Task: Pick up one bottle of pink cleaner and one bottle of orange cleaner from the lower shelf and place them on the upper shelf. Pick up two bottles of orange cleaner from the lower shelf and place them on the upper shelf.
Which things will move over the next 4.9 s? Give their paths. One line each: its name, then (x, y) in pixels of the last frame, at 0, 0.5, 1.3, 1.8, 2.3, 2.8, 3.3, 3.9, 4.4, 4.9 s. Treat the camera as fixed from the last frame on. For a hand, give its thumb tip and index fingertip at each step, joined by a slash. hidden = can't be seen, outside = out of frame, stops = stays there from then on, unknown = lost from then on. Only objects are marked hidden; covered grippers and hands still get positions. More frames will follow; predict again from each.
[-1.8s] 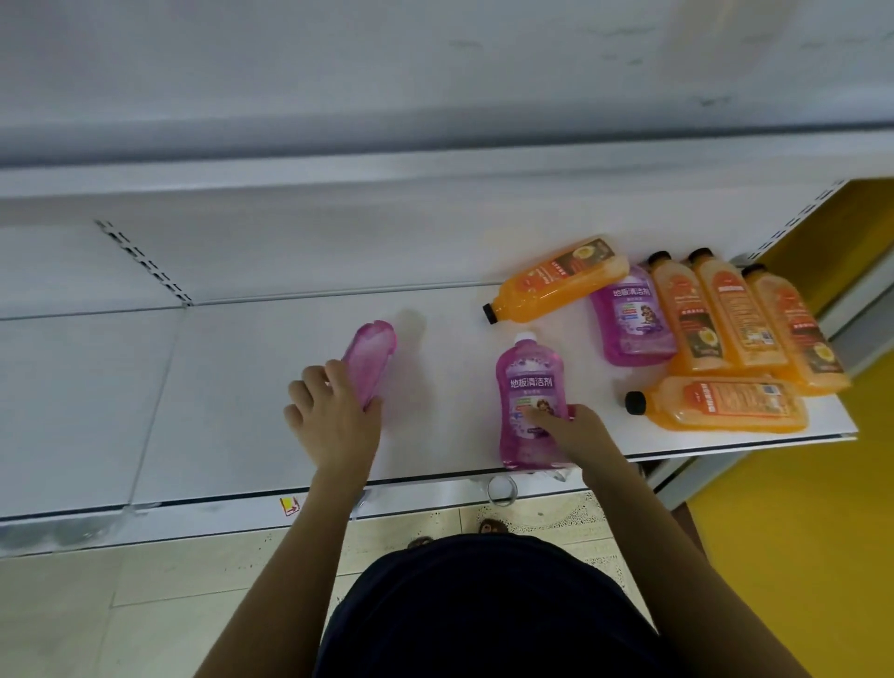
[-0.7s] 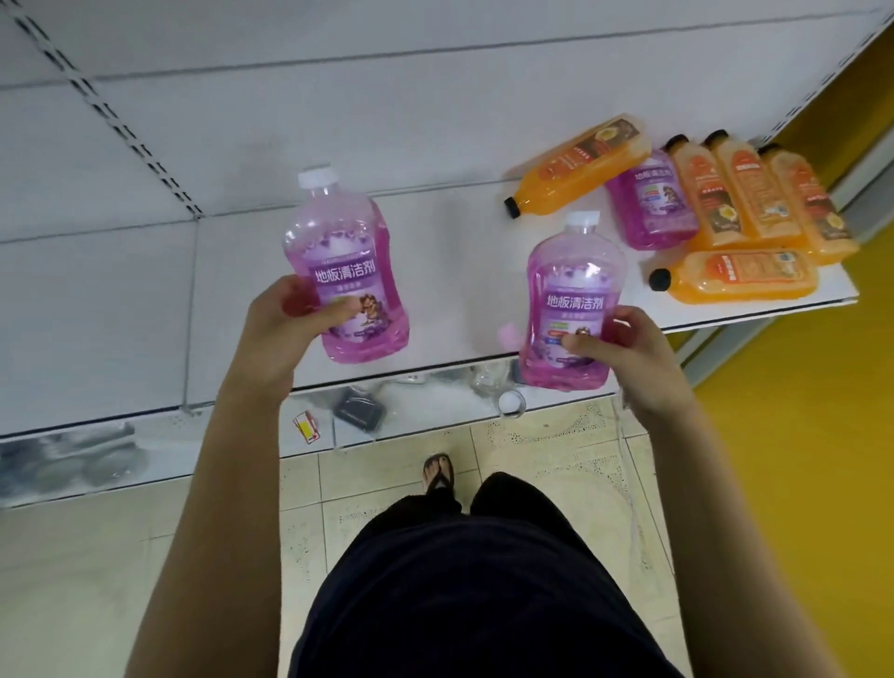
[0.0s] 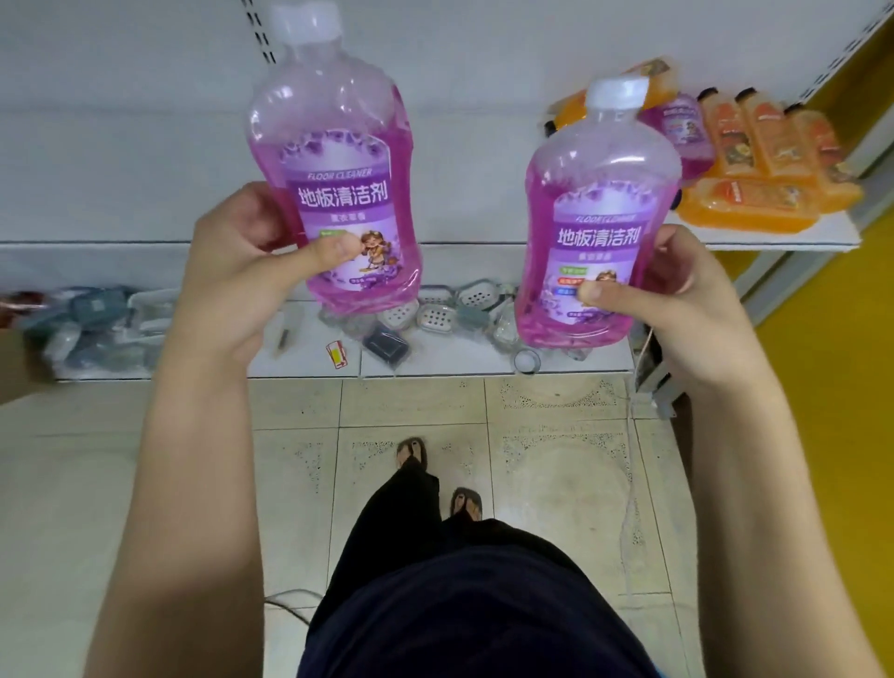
pink floor cleaner bottle: (337, 175) outside hidden outside outside outside outside outside hidden hidden
pink floor cleaner bottle: (596, 224) (434, 6) hidden outside outside outside outside outside hidden hidden
left hand: (354, 242)/(328, 194) outside unknown
right hand: (587, 292)/(608, 245) (437, 164)/(500, 60) unknown

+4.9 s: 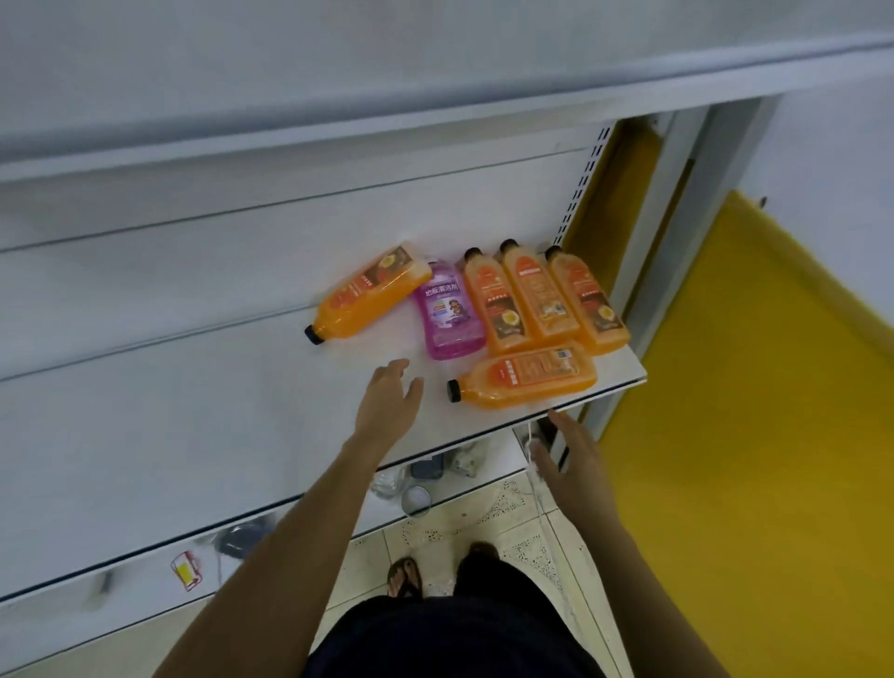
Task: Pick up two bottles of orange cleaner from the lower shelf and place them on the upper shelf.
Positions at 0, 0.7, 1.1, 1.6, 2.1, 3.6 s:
pink floor cleaner bottle: (448, 310) (447, 319) (369, 387) (333, 411) (270, 445) outside
orange floor cleaner bottle: (527, 376) (514, 381) (502, 383) (471, 411) (422, 380) (414, 544)
left hand: (417, 375)/(404, 357) (442, 319)/(428, 334) (360, 396)/(358, 408) (327, 409)/(333, 426) (263, 442)/(264, 455) outside
right hand: (531, 442)/(548, 410) (532, 380)/(551, 340) (521, 389)/(542, 355) (475, 416)/(501, 396) (423, 401)/(437, 384) outside/(408, 643)

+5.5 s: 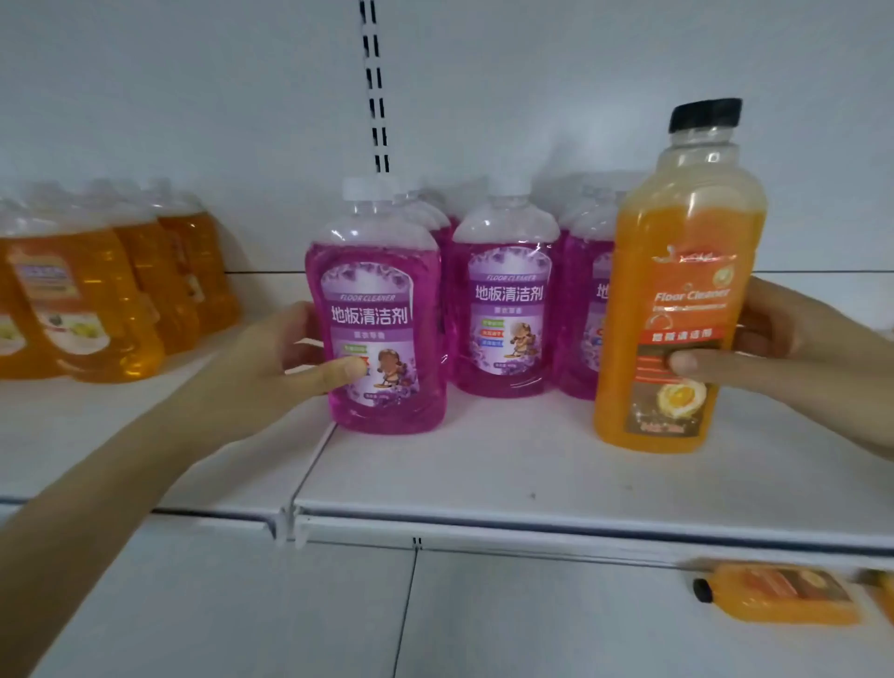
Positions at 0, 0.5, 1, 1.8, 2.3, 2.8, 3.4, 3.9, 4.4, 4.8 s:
pink floor cleaner bottle: (377, 315) (362, 275) hidden hidden hidden hidden hidden hidden hidden hidden
orange floor cleaner bottle: (680, 287) (764, 289) outside outside outside stops
orange floor cleaner bottle: (779, 593) (779, 593) (779, 593) (779, 593) (779, 593) (779, 593) (779, 593) (779, 593) (776, 592) (783, 624)
right hand: (693, 372)/(655, 300) (772, 374)/(720, 299) outside outside outside outside outside outside outside outside

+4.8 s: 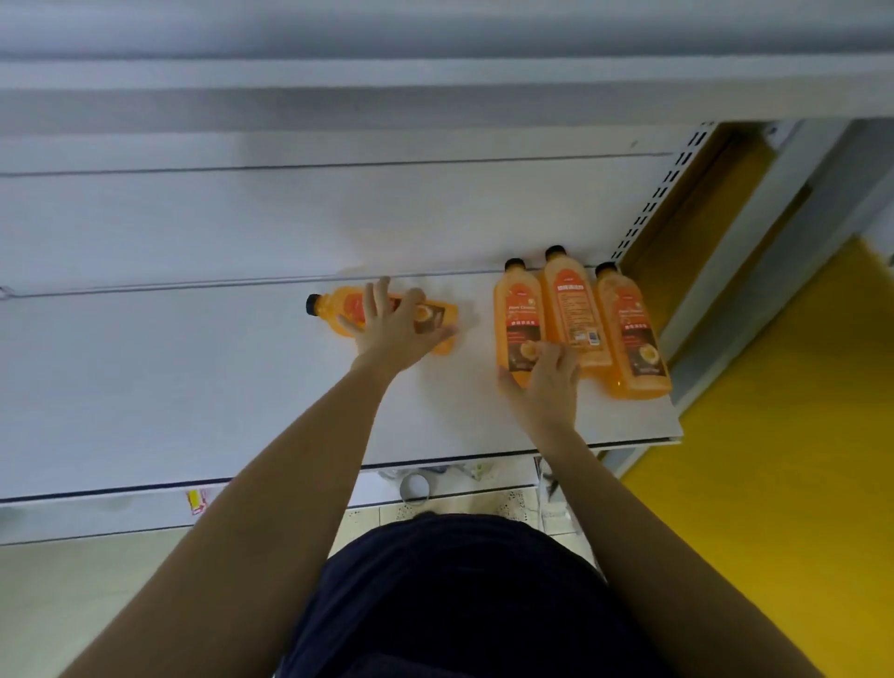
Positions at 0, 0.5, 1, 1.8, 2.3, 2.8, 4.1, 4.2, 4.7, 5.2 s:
orange floor cleaner bottle: (386, 316) (348, 385) (364, 381) (384, 515) (284, 529) hidden outside outside outside outside
orange floor cleaner bottle: (520, 322) (523, 353) (496, 357) (535, 458) (572, 473) hidden outside outside outside outside
left hand: (453, 325)/(423, 298) (392, 406)/(339, 367) (401, 396)/(348, 362) (412, 532)/(370, 509) (338, 611)/(264, 518) unknown
right hand: (502, 367)/(537, 341) (494, 408)/(545, 368) (482, 410)/(522, 368) (524, 516)/(532, 489) (524, 566)/(564, 508) unknown

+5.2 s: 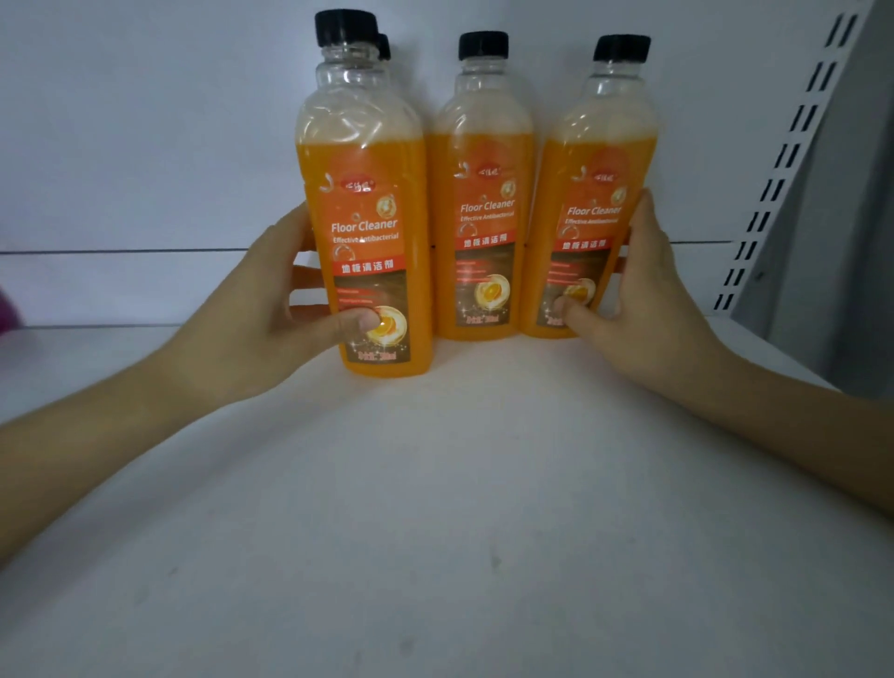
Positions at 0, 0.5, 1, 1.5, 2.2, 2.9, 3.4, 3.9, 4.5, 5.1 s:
orange floor cleaner bottle: (366, 207) (346, 185) stops
orange floor cleaner bottle: (591, 196) (585, 217) stops
orange floor cleaner bottle: (569, 672) (569, 672) (569, 672) (569, 672) (569, 672) (509, 674) outside outside outside outside
left hand: (382, 313)/(367, 202) (316, 283)/(284, 156) outside/(134, 642) outside outside/(544, 676) outside outside outside outside outside
right hand: (549, 295)/(621, 186) (554, 285)/(572, 168) outside/(610, 610) outside outside outside outside outside outside unknown

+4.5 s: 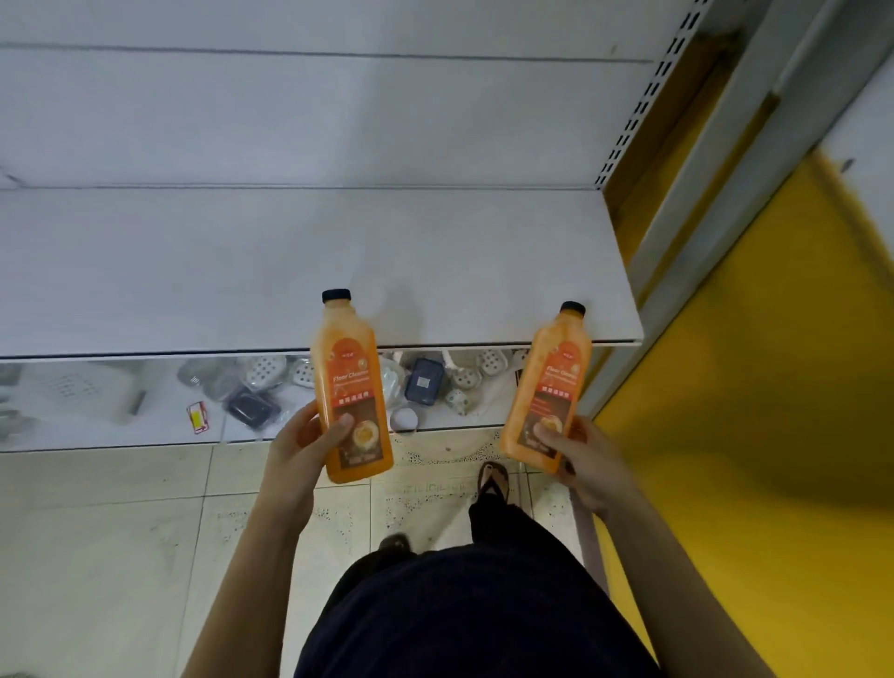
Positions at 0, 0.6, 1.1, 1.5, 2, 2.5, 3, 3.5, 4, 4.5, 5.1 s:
orange floor cleaner bottle: (351, 389) (120, 356) hidden hidden outside hidden outside outside stops
orange floor cleaner bottle: (549, 389) (561, 413) hidden hidden outside outside outside outside outside outside outside
left hand: (350, 417)/(348, 397) (156, 428)/(153, 371) unknown
right hand: (529, 426)/(541, 413) (508, 520)/(546, 448) unknown

